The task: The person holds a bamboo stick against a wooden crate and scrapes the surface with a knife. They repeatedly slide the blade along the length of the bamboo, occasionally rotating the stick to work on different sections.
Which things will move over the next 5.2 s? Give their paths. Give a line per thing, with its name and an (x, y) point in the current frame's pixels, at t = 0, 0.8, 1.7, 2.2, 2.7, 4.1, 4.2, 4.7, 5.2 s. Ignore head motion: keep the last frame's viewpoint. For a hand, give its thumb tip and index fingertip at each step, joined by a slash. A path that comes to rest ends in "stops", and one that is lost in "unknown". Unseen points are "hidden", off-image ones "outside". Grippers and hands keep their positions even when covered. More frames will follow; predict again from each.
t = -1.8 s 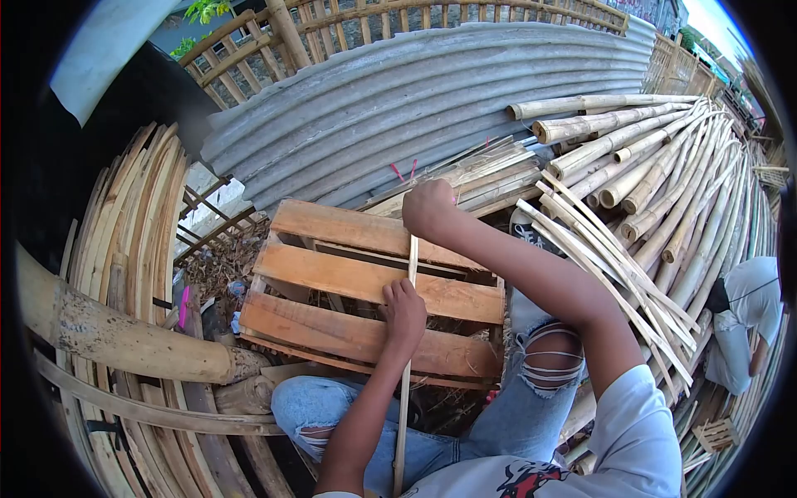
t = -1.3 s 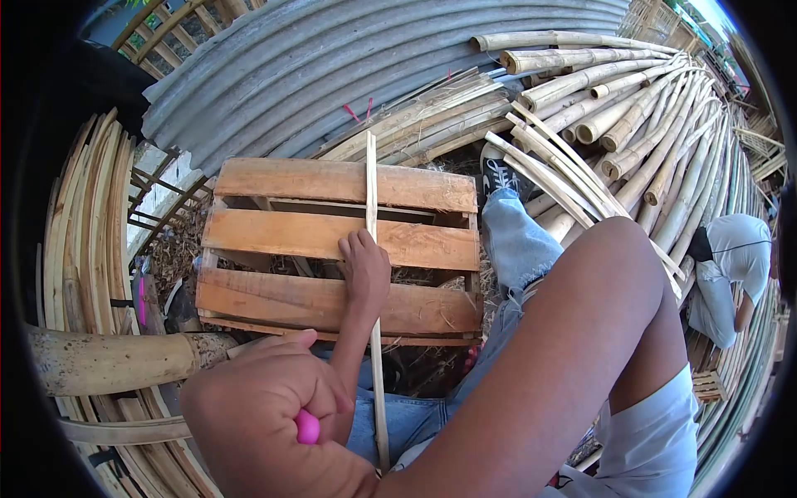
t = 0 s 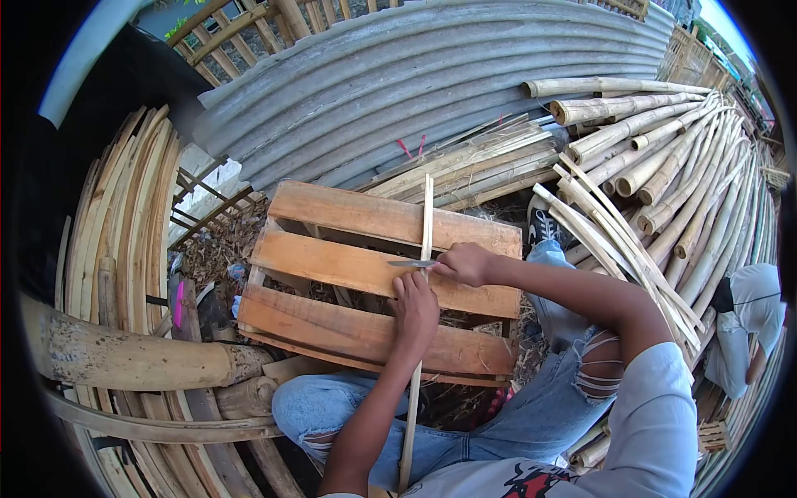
knife with pink handle: (426, 264) (432, 260) (442, 249) (477, 194) (433, 268) (441, 270) (441, 271) (458, 210) (434, 278)
right hand: (433, 261)/(452, 267) (442, 257)/(459, 261) (452, 241)/(467, 245) (478, 195)/(491, 208) (436, 271)/(451, 277) (445, 274)/(462, 276) (444, 277)/(460, 279) (459, 224)/(478, 234) (438, 283)/(458, 280)

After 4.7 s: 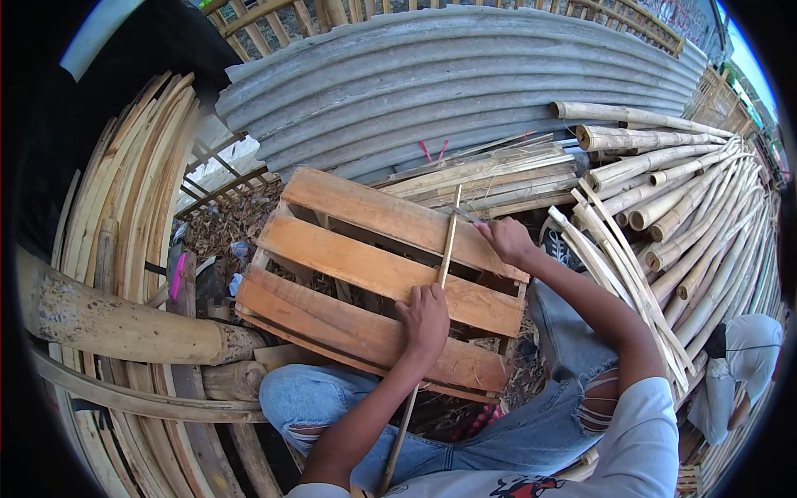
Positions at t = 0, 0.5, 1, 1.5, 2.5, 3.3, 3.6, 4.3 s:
knife with pink handle: (473, 222) (441, 286) (440, 270) (481, 224) (467, 243) (451, 269) (449, 264) (472, 228)
right hand: (473, 235)/(489, 248) (444, 292)/(463, 292) (441, 276)/(465, 274) (478, 228)/(496, 241) (468, 249)/(483, 261) (455, 271)/(471, 279) (456, 259)/(474, 266) (468, 242)/(485, 253)

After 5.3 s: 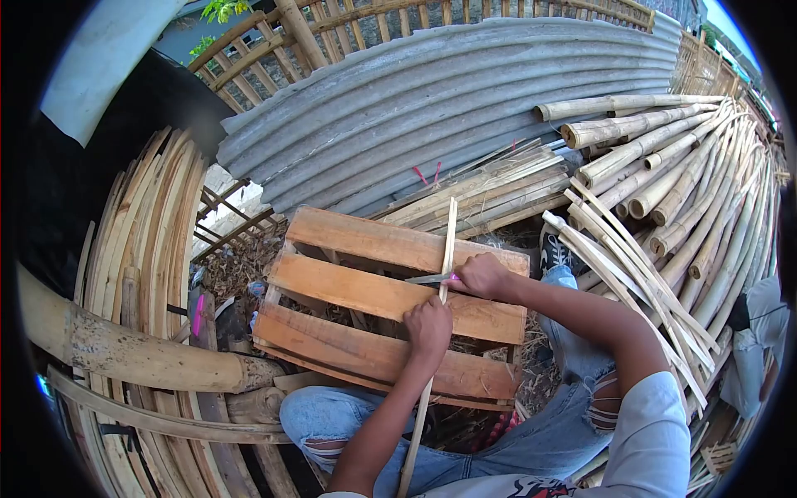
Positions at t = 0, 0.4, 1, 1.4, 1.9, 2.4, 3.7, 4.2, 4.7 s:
thin bamboo stick: (437, 339) (442, 338) (436, 355) (438, 349) (437, 346) (439, 346) (444, 341) stops
knife with pink handle: (445, 279) (555, 167) (451, 294) (472, 247) (480, 230) (451, 273) (465, 262) (484, 211) (474, 233)
left hand: (446, 304)/(437, 307) (444, 297)/(440, 302) (441, 310)/(436, 314) (441, 310)/(437, 315) (443, 312)/(439, 317) (443, 312)/(439, 314) (450, 316)/(444, 319) stops
right hand: (446, 284)/(468, 282) (552, 183)/(547, 170) (450, 301)/(473, 304) (469, 262)/(480, 263) (477, 245)/(496, 253) (461, 280)/(481, 278) (472, 256)/(492, 263) (485, 222)/(489, 224) (475, 244)/(497, 249)

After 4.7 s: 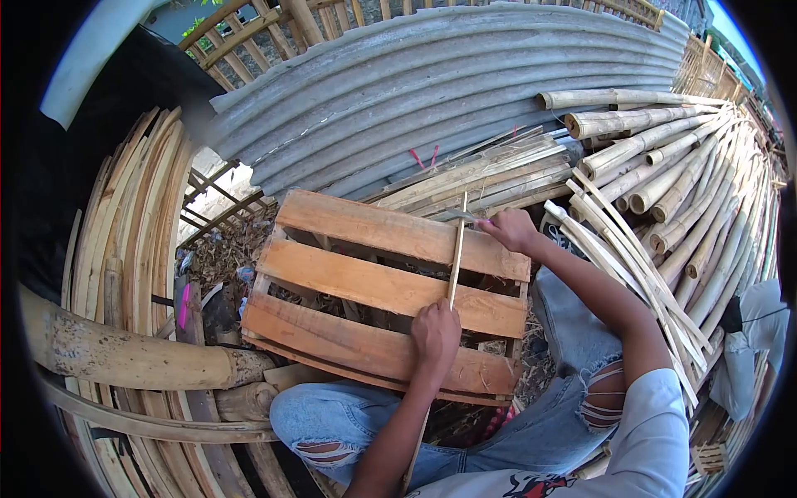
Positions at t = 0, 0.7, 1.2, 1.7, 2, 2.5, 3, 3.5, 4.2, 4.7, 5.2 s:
knife with pink handle: (476, 220) (466, 234) (489, 207) (458, 292) (453, 304) (517, 192) (457, 299) (459, 299) (466, 297) (465, 276) (554, 177)
right hand: (476, 232)/(498, 239) (468, 236)/(491, 240) (491, 212)/(502, 225) (462, 299)/(479, 301) (458, 306)/(478, 309) (518, 207)/(516, 195) (461, 304)/(484, 313) (462, 300)/(486, 299) (471, 298)/(487, 302) (469, 291)/(491, 288) (553, 188)/(556, 188)

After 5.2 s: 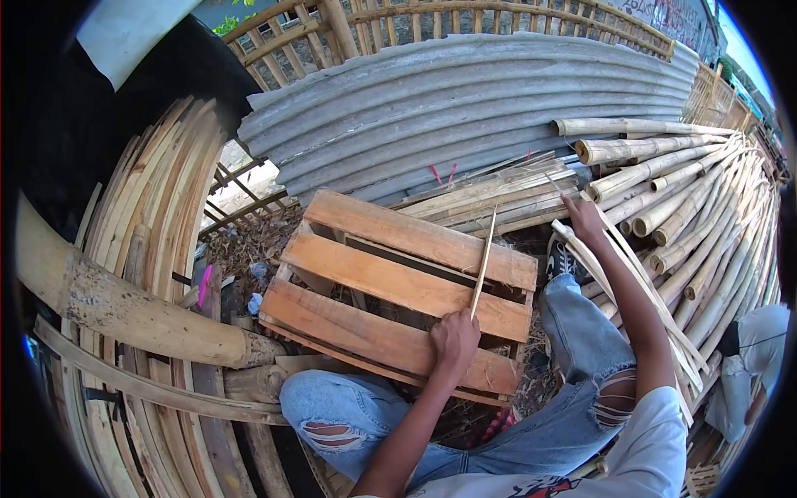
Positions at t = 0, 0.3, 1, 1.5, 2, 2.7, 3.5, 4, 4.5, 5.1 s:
knife with pink handle: (562, 195) (479, 283) (477, 285) (477, 297) (479, 298) (480, 290) (524, 231) (521, 236) (492, 268) (489, 252)
right hand: (561, 205)/(564, 206) (484, 287)/(499, 295) (484, 290)/(502, 297) (482, 288)/(501, 294) (488, 303)/(500, 303) (491, 291)/(501, 295) (517, 243)/(496, 246) (515, 244)/(490, 245) (503, 275)/(509, 274) (495, 262)/(509, 266)

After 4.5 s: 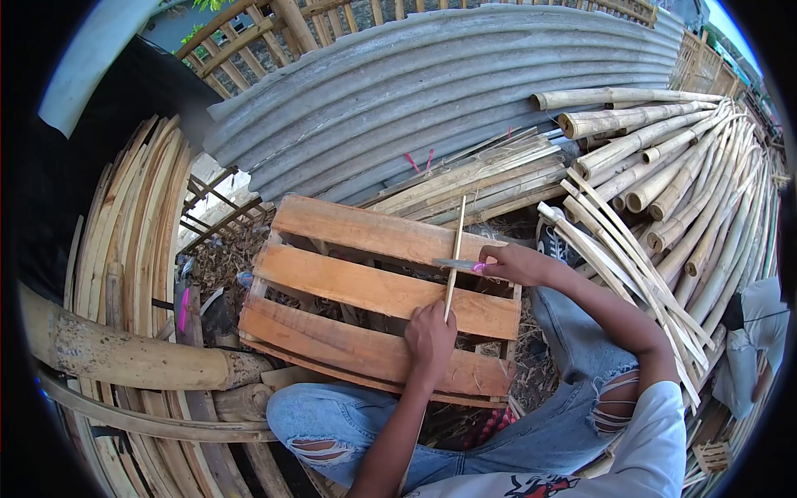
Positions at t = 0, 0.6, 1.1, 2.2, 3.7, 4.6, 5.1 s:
thin bamboo stick: (442, 339) (443, 338) (442, 334) (443, 333) (484, 200) (462, 148) (454, 89)
knife with pink handle: (472, 265) (469, 246) (480, 225) (526, 193) (575, 113) (543, 159) (499, 76)
left hand: (448, 310)/(442, 314) (449, 309)/(443, 315) (452, 309)/(443, 316) (452, 310)/(440, 317) (500, 189)/(493, 175) (459, 153)/(474, 133) (525, 278)/(510, 249)
right hand: (483, 273)/(492, 269) (476, 257)/(492, 259) (483, 232)/(503, 239) (522, 200)/(534, 212) (549, 146)/(561, 151) (541, 203)/(551, 189) (467, 104)/(485, 117)

